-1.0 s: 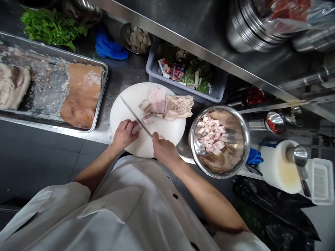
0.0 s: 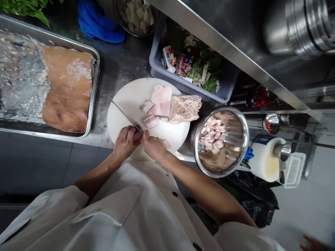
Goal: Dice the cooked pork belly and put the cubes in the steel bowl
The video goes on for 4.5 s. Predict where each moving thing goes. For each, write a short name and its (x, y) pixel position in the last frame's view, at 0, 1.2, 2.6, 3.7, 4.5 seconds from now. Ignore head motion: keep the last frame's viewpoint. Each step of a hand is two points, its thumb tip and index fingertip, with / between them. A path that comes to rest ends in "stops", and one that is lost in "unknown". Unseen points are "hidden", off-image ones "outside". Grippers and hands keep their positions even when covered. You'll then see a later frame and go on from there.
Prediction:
steel cleaver with black handle: (128, 118) (126, 123) (119, 124) (133, 135) (134, 144)
pork belly strip cut into cubes: (137, 135) (135, 132) (131, 133) (133, 139) (128, 142)
left hand: (139, 137)/(138, 129) (131, 136)/(136, 132) (128, 140)/(131, 137) (131, 139)/(134, 136) (125, 139)/(128, 138)
right hand: (149, 140)/(146, 131) (148, 146)/(145, 138) (143, 147)/(140, 140) (154, 164)/(150, 154) (160, 175)/(155, 166)

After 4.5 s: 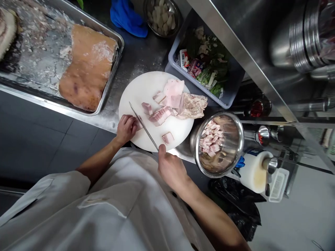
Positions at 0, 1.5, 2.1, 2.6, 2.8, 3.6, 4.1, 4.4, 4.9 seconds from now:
steel cleaver with black handle: (144, 127) (152, 116) (156, 125) (153, 121) (152, 119) (159, 104) (152, 131) (150, 131) (139, 112)
pork belly strip cut into cubes: (137, 126) (136, 118) (138, 107) (144, 119) (145, 119) (146, 119) (141, 122) stops
left hand: (134, 123)/(137, 122) (142, 123)/(139, 113) (140, 112)/(138, 103) (143, 116)/(145, 113) (144, 115)/(146, 114) (143, 127)/(147, 123) (140, 127)/(143, 121) stops
right hand: (165, 159)/(160, 151) (160, 137)/(161, 132) (163, 145)/(164, 137) (166, 149)/(163, 141) (168, 146)/(164, 137) (166, 131)/(167, 126) (167, 159)/(163, 147) (167, 159)/(162, 147) (153, 140)/(151, 129)

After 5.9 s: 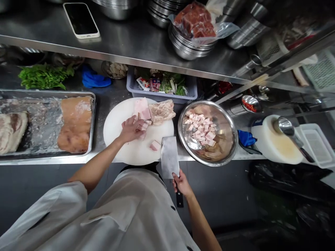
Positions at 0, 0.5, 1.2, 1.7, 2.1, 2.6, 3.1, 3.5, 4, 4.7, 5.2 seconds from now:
steel cleaver with black handle: (170, 158) (140, 154) (215, 166) (195, 150) (170, 148) (151, 148) (152, 148) (225, 163) (228, 158) (243, 177) (246, 171)
pork belly strip cut into cubes: (141, 126) (139, 134) (204, 128) hidden hidden hidden hidden hidden hidden hidden hidden
small pork belly chunk: (155, 146) (155, 146) (155, 146) (156, 137) hidden hidden hidden hidden hidden hidden hidden
left hand: (141, 131)/(141, 120) (143, 136)/(141, 128) (201, 132)/(199, 122) (151, 140)/(152, 136) unknown
right hand: (172, 171)/(173, 172) (139, 157)/(141, 155) (208, 181)/(210, 186) (197, 168)/(196, 167) (174, 162)/(173, 161) (153, 159)/(154, 157) (156, 164)/(156, 162) (213, 175)/(213, 179) (223, 168)/(220, 172) (237, 186)/(232, 190) (238, 180)/(235, 185)

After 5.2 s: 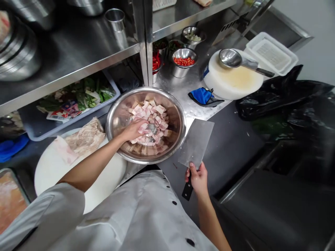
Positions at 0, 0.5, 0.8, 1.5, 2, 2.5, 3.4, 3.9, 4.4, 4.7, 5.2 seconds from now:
steel cleaver with black handle: (196, 144) (171, 138) (163, 141) (143, 163) (108, 177) (90, 180) (72, 181) (74, 194) (87, 183) (72, 184) (63, 184)
pink square slab of pork belly: (64, 149) (64, 149) (64, 149) (57, 164) (51, 176) (79, 187) (71, 196) (68, 196) (68, 196) (62, 194) (59, 199)
left hand: (147, 131)/(149, 125) (34, 201)/(88, 188) (2, 219)/(68, 200) unknown
right hand: (190, 162)/(193, 166) (168, 159)/(174, 160) (160, 164)/(167, 164) (143, 188)/(151, 183) (121, 196)/(121, 184) (107, 195)/(108, 188) (91, 197)/(92, 189) (88, 211)/(89, 201) (103, 200)/(102, 191) (94, 196)/(91, 187) (88, 194)/(87, 186)

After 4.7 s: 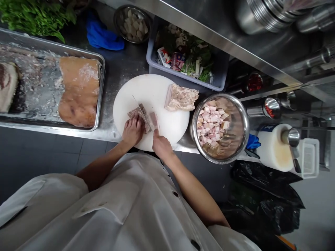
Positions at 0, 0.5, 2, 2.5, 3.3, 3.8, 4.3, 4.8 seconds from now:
steel cleaver with black handle: (146, 118) (147, 114) (149, 122) (168, 121) (179, 137) (171, 129) (168, 129) (166, 125)
pink square slab of pork belly: (139, 119) (139, 122) (142, 120) (142, 120) (165, 124) (163, 125) (159, 124) (159, 122)
left hand: (143, 128)/(142, 119) (136, 121)/(138, 117) unknown
right hand: (159, 142)/(155, 133) (160, 138)/(158, 130) (161, 144)/(160, 143) (174, 150)/(172, 148) (187, 155)/(185, 150) (181, 146)/(179, 143) (180, 150)/(177, 144) (178, 145)/(177, 144)

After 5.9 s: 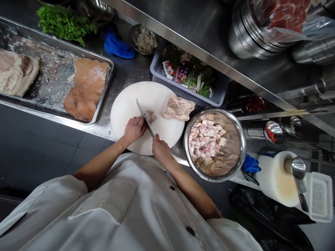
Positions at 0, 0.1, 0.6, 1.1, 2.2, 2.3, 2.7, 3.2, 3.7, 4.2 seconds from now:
steel cleaver with black handle: (145, 119) (145, 114) (143, 115) (138, 115) (131, 117) (132, 116) (132, 129) (127, 112) (138, 126) (166, 150)
pink square slab of pork belly: (146, 121) (145, 120) (145, 119) (143, 120) (139, 121) (141, 121) (139, 121) (140, 119) (140, 117) (143, 121)
left hand: (144, 125)/(144, 124) (144, 126)/(143, 123) (141, 128)/(141, 126) (138, 130)/(139, 128) (133, 131)/(133, 128) (132, 131)/(132, 127) (129, 131)/(130, 129) (128, 130)/(131, 127) (147, 154)/(155, 139) (139, 136)/(141, 117)
right hand: (156, 142)/(156, 141) (155, 139)/(155, 137) (152, 139)/(153, 138) (148, 139)/(149, 138) (142, 138)/(144, 136) (143, 138)/(145, 136) (145, 154)/(145, 152) (138, 133)/(139, 131) (159, 147)/(162, 145) (166, 166)/(165, 171)

